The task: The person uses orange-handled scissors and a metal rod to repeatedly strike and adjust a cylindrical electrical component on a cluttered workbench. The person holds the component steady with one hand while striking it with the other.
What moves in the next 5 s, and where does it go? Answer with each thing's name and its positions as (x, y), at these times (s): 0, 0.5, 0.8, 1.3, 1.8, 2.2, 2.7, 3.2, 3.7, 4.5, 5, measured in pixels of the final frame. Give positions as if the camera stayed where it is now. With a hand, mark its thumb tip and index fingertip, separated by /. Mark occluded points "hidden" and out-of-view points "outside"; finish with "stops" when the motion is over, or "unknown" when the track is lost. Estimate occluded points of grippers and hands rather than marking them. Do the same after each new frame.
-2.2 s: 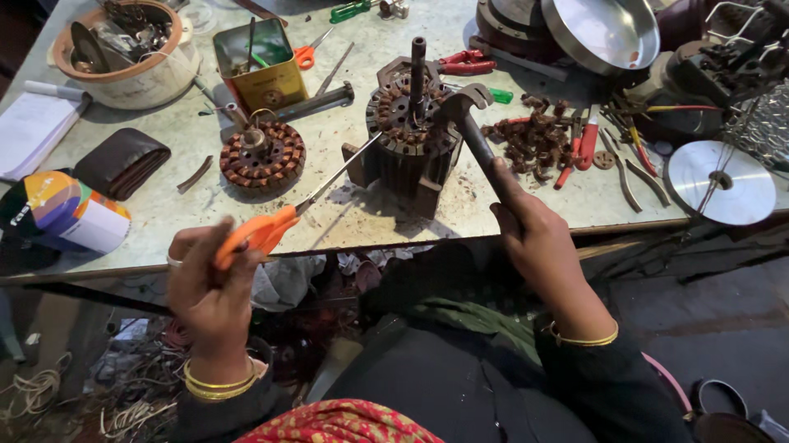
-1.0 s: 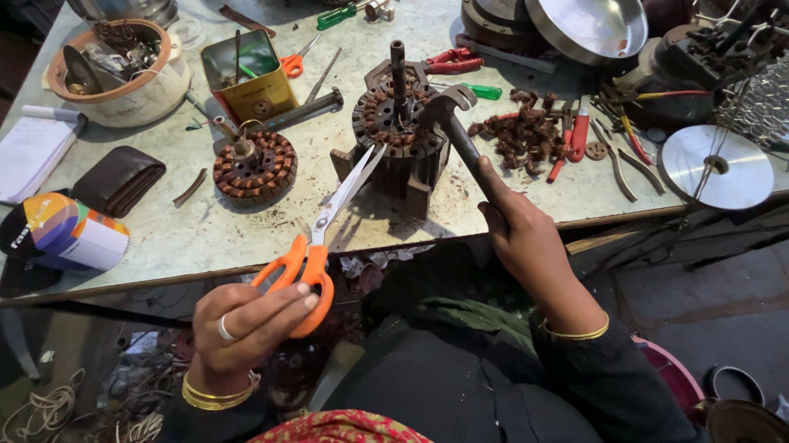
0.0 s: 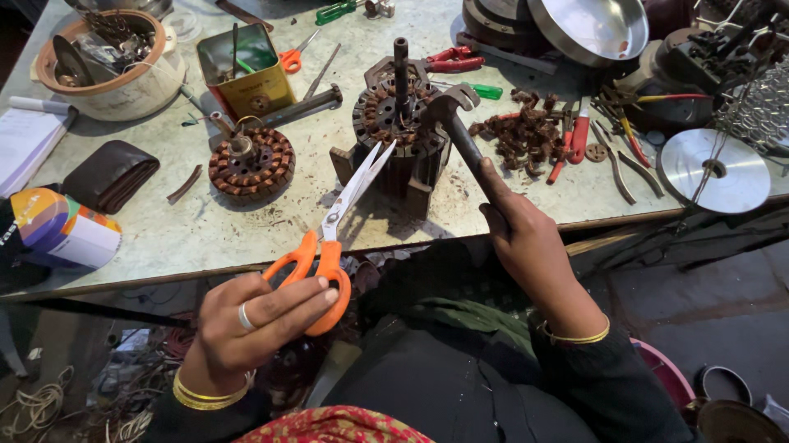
large orange-handled scissors: (329, 236) (305, 221) (287, 213) (321, 222) (309, 203) (291, 191) (294, 192) (290, 188) (295, 184) (304, 195) (314, 199)
metal claw hammer: (469, 150) (469, 149) (469, 148) (470, 149) (467, 145) (471, 143) (470, 144) (469, 143) (475, 145) (484, 160) (469, 182)
left hand: (318, 296)/(331, 292) (282, 286)/(264, 259) (215, 247)/(225, 236) (303, 286)/(321, 273) (288, 271)/(281, 248) (199, 217)/(217, 202) (255, 245)/(245, 223) (223, 225)/(232, 215) (227, 205)/(231, 199) (265, 247)/(268, 232) (295, 254)/(286, 242)
right hand: (483, 213)/(486, 160) (487, 214)/(486, 160) (486, 213)/(486, 158) (489, 212)/(489, 159) (486, 213)/(486, 158) (486, 211)/(489, 156) (490, 205)/(488, 148) (484, 206)/(486, 155) (489, 208)/(495, 164) (495, 196)/(501, 156) (342, 107)/(346, 96)

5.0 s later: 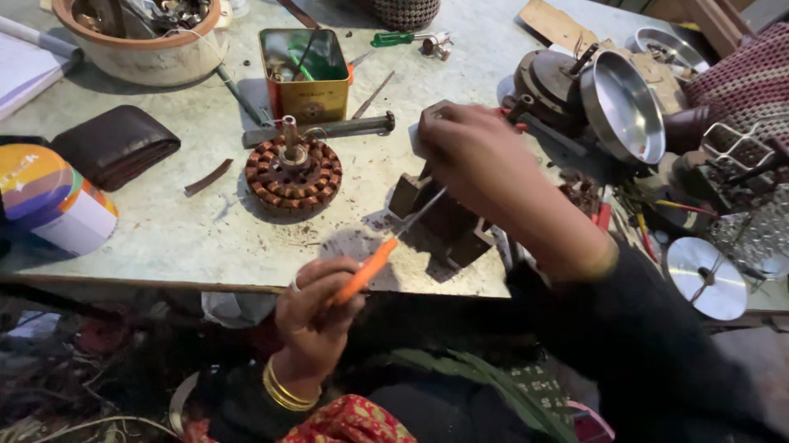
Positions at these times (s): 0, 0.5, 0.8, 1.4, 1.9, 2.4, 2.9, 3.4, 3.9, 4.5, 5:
large orange-handled scissors: (393, 241) (382, 241) (387, 236) (363, 255) (375, 223) (397, 244) (373, 238) (363, 241) (372, 243) stops
dark metal chisel rod with flared head: (322, 130) (319, 135) (334, 143) (690, 32) outside hidden hidden hidden hidden hidden hidden
left hand: (363, 294)/(352, 278) (364, 303)/(347, 284) (371, 301)/(353, 279) (320, 301)/(319, 285) (332, 253)/(327, 237) (370, 321)/(362, 290) (326, 293)/(323, 275) (312, 288)/(310, 276) (326, 298)/(322, 281) (331, 301)/(327, 281) (334, 310)/(329, 286)
right hand: (430, 156)/(435, 146) (387, 134)/(369, 137) (380, 153)/(378, 151) (722, 91)/(737, 44) outside outside (667, 209)/(673, 185) (470, 184)/(461, 156) (496, 176)/(495, 149) (480, 186)/(485, 165) (477, 165)/(467, 134)

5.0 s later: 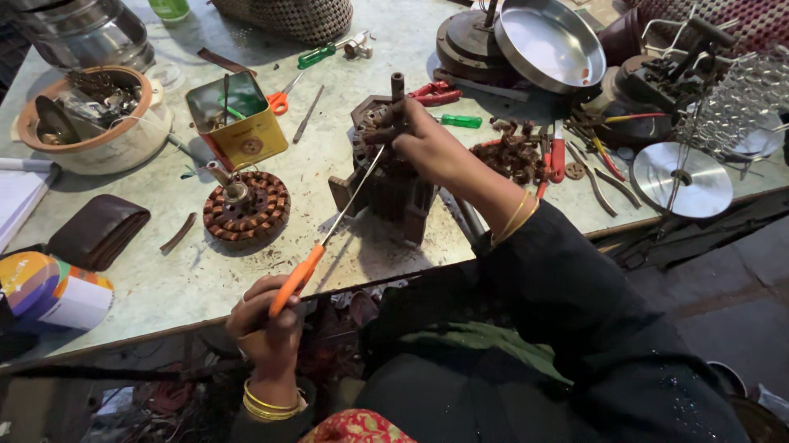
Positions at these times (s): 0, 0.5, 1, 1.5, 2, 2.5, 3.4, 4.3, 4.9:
large orange-handled scissors: (320, 247) (321, 249) (321, 250) (322, 250) (320, 248) (325, 251) (278, 221) (308, 237) (313, 239)
left hand: (293, 313)/(291, 295) (295, 311)/(292, 295) (296, 313)/(291, 297) (297, 312)/(293, 298) (291, 308)/(289, 298) (316, 326)/(300, 303) (167, 256)/(203, 251) (251, 287)/(257, 279) (253, 298)/(260, 284)
right hand: (398, 143)/(381, 118) (411, 147)/(406, 108) (408, 142)/(417, 91) (396, 147)/(418, 92) (385, 110)/(406, 70) (459, 179)/(471, 136) (384, 106)/(391, 84) (424, 134)/(424, 103) (387, 127)/(388, 97)

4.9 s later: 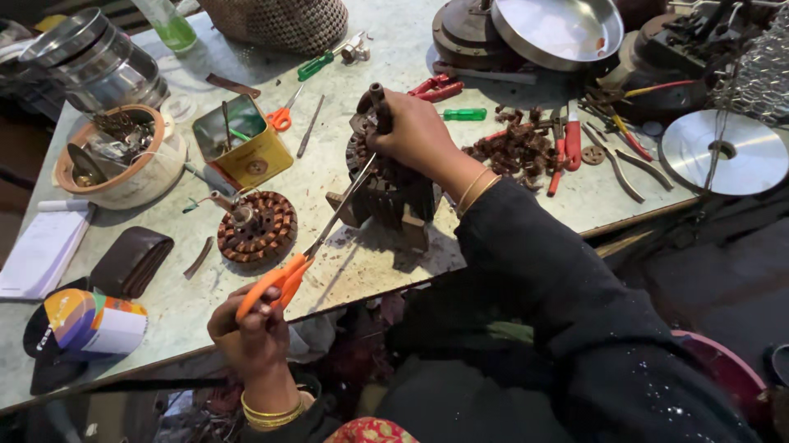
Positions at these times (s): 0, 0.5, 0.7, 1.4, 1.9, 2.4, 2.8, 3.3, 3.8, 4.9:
large orange-handled scissors: (307, 256) (310, 255) (305, 256) (310, 253) (304, 253) (304, 272) (298, 266) (299, 256) (296, 255) (292, 258)
left hand: (251, 319)/(260, 304) (253, 317)/(261, 303) (247, 313)/(261, 303) (256, 312)/(268, 296) (253, 310)/(260, 293) (263, 256)/(271, 248) (246, 269)/(257, 265) (232, 307)/(249, 275) (244, 314)/(253, 286) (233, 304)/(250, 294)
right hand: (372, 138)/(370, 108) (388, 137)/(385, 126) (383, 135)/(380, 120) (379, 160)/(370, 159) (410, 130)/(408, 119) (409, 160)/(395, 140) (436, 166)/(440, 124) (457, 207)/(454, 170) (362, 121)/(357, 107) (365, 120)/(363, 109)

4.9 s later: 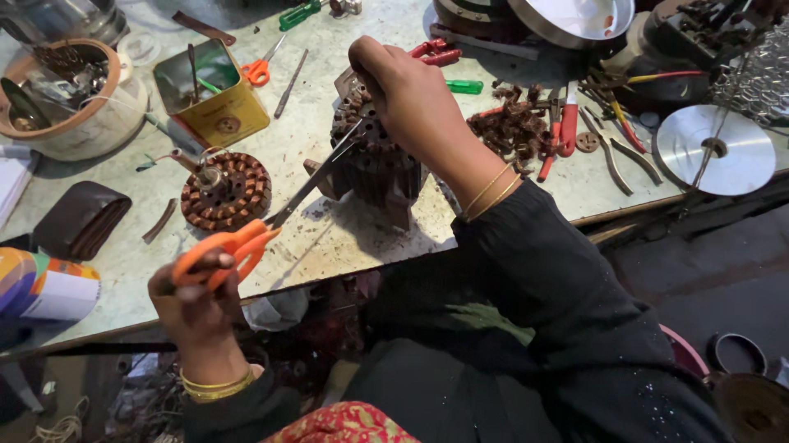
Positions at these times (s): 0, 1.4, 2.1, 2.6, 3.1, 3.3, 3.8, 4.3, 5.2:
large orange-handled scissors: (270, 225) (287, 238) (309, 238) (315, 237) (317, 240) (313, 241) (310, 239) (299, 234) (279, 220)
metal claw hammer: (459, 193) (459, 193) (459, 193) (459, 193) (459, 193) (459, 193) (460, 177) (459, 149) (473, 168)
left hand: (201, 273)/(221, 261) (236, 313)/(240, 282) (288, 314)/(283, 282) (282, 302)/(290, 291) (283, 312)/(271, 273) (284, 320)/(266, 283) (271, 295)/(266, 285) (250, 274)/(256, 281) (216, 235)/(229, 250)
right hand: (362, 73)/(360, 60) (361, 20)/(353, 68) (354, 12)/(353, 69) (354, 18)/(356, 73) (420, 112)/(431, 70) (463, 181)/(468, 154) (464, 231)/(477, 192) (480, 195)/(483, 169) (497, 256)/(510, 195)

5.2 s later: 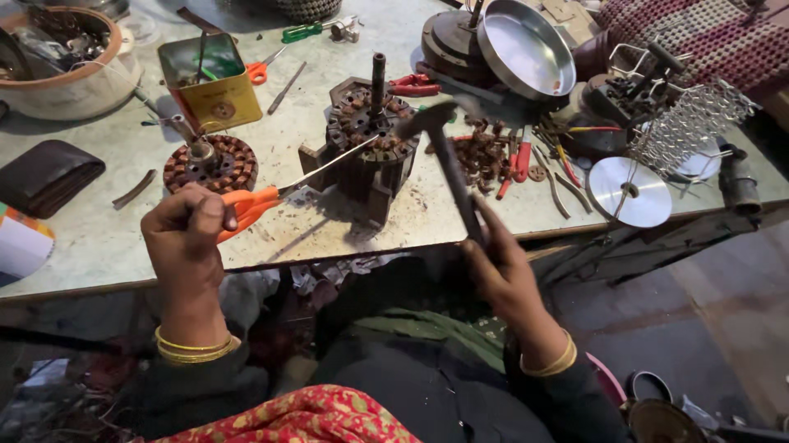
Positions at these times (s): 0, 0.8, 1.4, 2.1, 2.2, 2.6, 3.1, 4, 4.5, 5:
large orange-handled scissors: (279, 194) (279, 192) (279, 192) (274, 194) (272, 194) (255, 187) (278, 156) (282, 184) (296, 195) (328, 218)
metal claw hammer: (452, 172) (417, 165) (425, 154) (432, 158) (429, 156) stops
left hand: (217, 199)/(226, 216) (208, 197)/(220, 204) (197, 195)/(212, 202) (196, 203)/(212, 209) (185, 201)/(196, 225) (150, 192)/(163, 224) (227, 125)/(220, 140) (176, 192)/(202, 182) (224, 238)/(240, 222) (331, 284)/(326, 272)
right hand: (467, 248)/(481, 198) (450, 230)/(455, 177) (450, 214)/(456, 158) (443, 206)/(449, 162) (444, 212)/(448, 172) (439, 210)/(446, 170) (446, 215)/(454, 179) (436, 217)/(447, 174) stops

